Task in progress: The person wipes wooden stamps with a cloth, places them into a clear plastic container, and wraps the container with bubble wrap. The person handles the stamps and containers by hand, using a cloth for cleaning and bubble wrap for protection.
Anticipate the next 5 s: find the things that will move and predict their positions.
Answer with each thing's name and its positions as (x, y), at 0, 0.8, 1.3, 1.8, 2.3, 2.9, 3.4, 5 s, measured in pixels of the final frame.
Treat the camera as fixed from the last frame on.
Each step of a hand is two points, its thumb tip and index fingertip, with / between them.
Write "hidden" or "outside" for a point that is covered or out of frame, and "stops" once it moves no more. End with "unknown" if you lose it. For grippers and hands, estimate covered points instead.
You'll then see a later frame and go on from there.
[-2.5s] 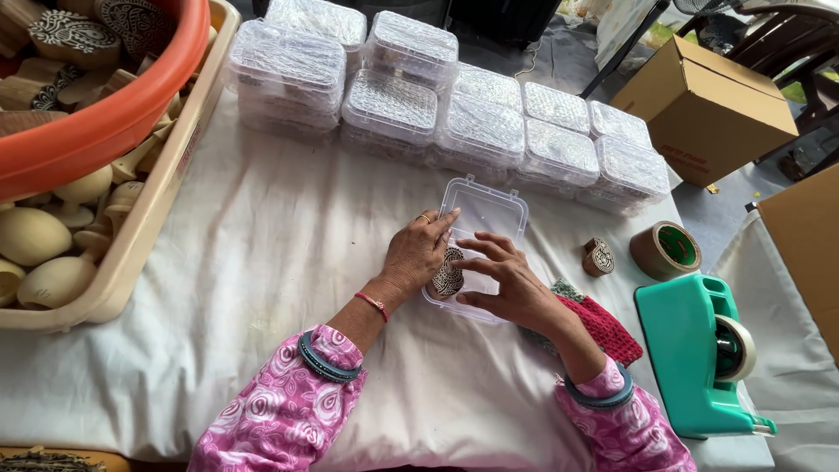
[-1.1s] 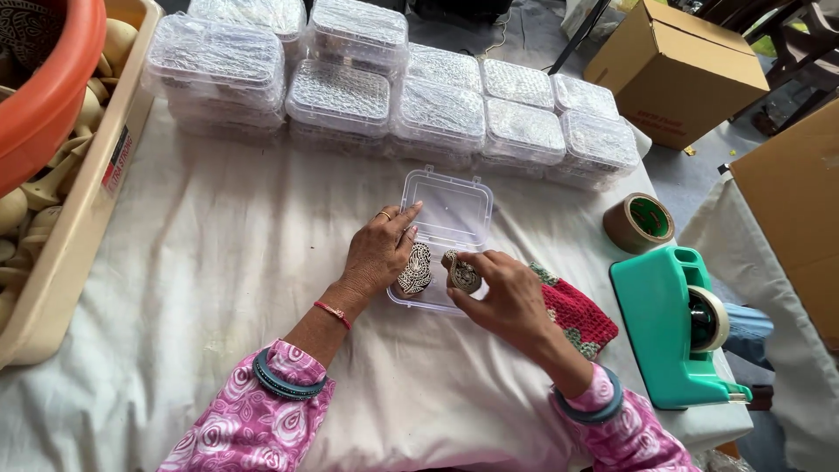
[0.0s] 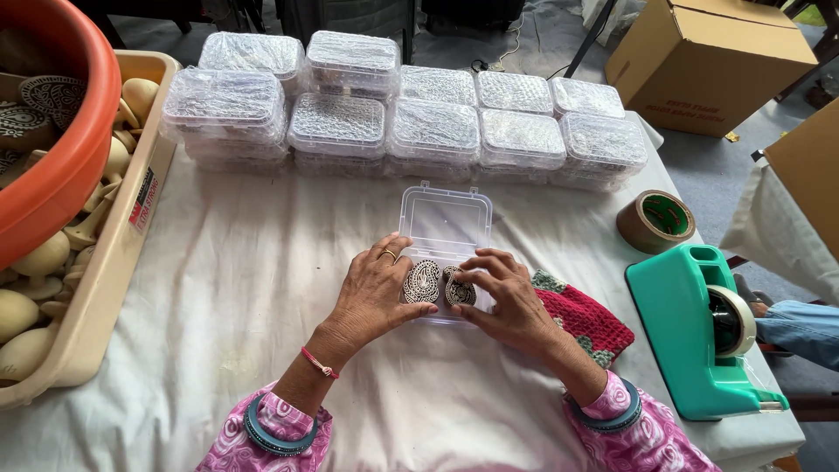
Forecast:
clear plastic container with hinged lid: (443, 275) (443, 289) (448, 289) (445, 289) (447, 289) (437, 297) (415, 277) hidden
round carved wooden stamp: (459, 287) (459, 287) (459, 287) (459, 287) (459, 287) (452, 294) (421, 266) (421, 266)
paisley carved wooden stamp: (421, 282) (423, 283) (425, 284) (425, 284) (425, 284) (417, 291) (407, 263) (407, 263)
left hand: (435, 316)/(409, 265) (398, 244)/(404, 213) (433, 305)/(436, 257) (426, 340)/(434, 257) (425, 336)/(432, 257) (415, 342)/(417, 245) (398, 318)/(389, 234) unknown
right hand: (456, 311)/(458, 274) (506, 257)/(486, 269) (489, 267)/(479, 269) (484, 270)/(476, 267) (482, 273)/(477, 268) (454, 344)/(453, 261) (625, 423)/(630, 375) outside

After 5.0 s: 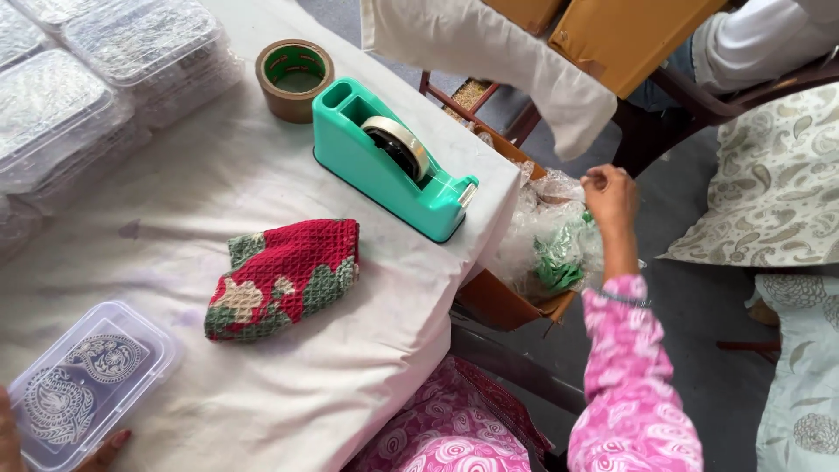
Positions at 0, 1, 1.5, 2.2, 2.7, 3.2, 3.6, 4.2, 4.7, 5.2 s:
clear plastic container with hinged lid: hidden (67, 402) outside stops
bubble wrap sheet: (561, 194) (558, 131) (140, 428) outside outside outside outside outside outside outside
right hand: (579, 185)/(585, 175) (612, 116)/(616, 132) (171, 352)/(186, 339) outside outside outside/(6, 312) outside/(2, 280) outside outside outside

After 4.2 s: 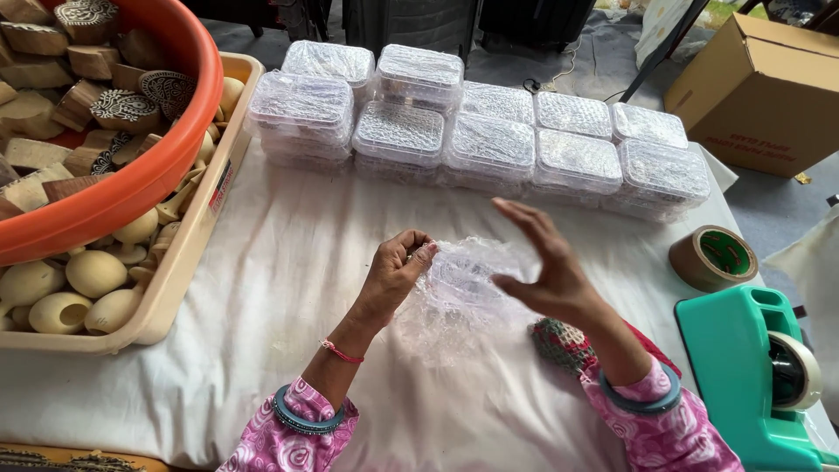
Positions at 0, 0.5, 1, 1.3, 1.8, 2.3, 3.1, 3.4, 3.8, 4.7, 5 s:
bubble wrap sheet: (461, 295) (477, 276) (479, 255) (499, 260) (463, 261) (469, 265) (477, 298) (476, 308) (484, 319) (547, 336) (525, 357)
left hand: (434, 245)/(437, 255) (445, 267)/(450, 260) (407, 225)/(425, 234) (464, 278)/(436, 222) (377, 217)/(381, 226) (383, 224)/(374, 211) (468, 282)/(466, 274) (468, 280)/(460, 267) (479, 298)/(468, 291) (477, 302)/(475, 248) (518, 353)/(483, 253)
right hand: (489, 271)/(497, 206) (544, 220)/(540, 212) (522, 232)/(513, 238) (538, 222)/(529, 229) (537, 224)/(533, 239) (537, 230)/(531, 239) (513, 271)/(501, 256) (514, 269)/(508, 270) (499, 273)/(500, 258) (562, 235)/(553, 229) (533, 252)/(532, 241)

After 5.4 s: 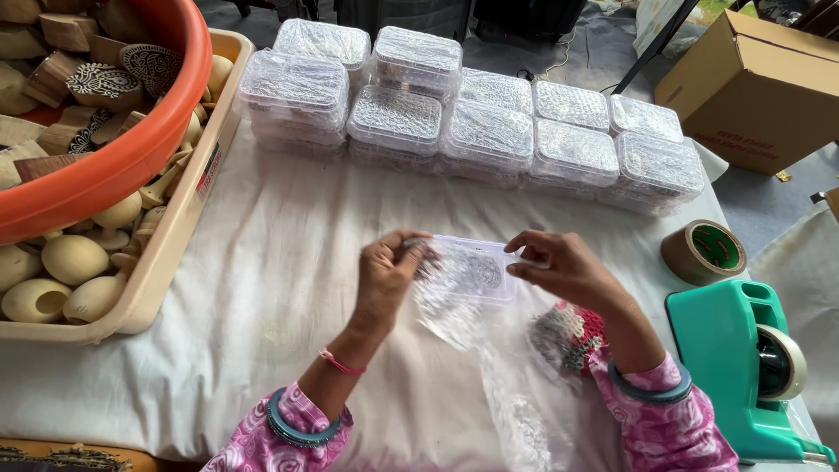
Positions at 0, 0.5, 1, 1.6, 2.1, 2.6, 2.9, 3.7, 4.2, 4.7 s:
bubble wrap sheet: (488, 328) (472, 292) (475, 299) (461, 287) (467, 291) (470, 287) (473, 284) (462, 268) (472, 269) (471, 265)
left hand: (425, 245)/(432, 239) (388, 224)/(390, 229) (402, 237)/(380, 209) (364, 227)/(351, 197) (390, 227)/(378, 208) (474, 314)/(431, 258) (458, 330)/(416, 342) (463, 327)/(444, 284) (444, 322)/(446, 315) (438, 319)/(439, 312)
right hand: (510, 269)/(510, 256) (525, 221)/(521, 228) (531, 214)/(531, 240) (520, 260)/(514, 217) (528, 280)/(530, 237) (525, 284)/(533, 243) (523, 283)/(531, 249) (520, 286)/(520, 260) (526, 283)/(524, 269) (500, 341)/(492, 308)

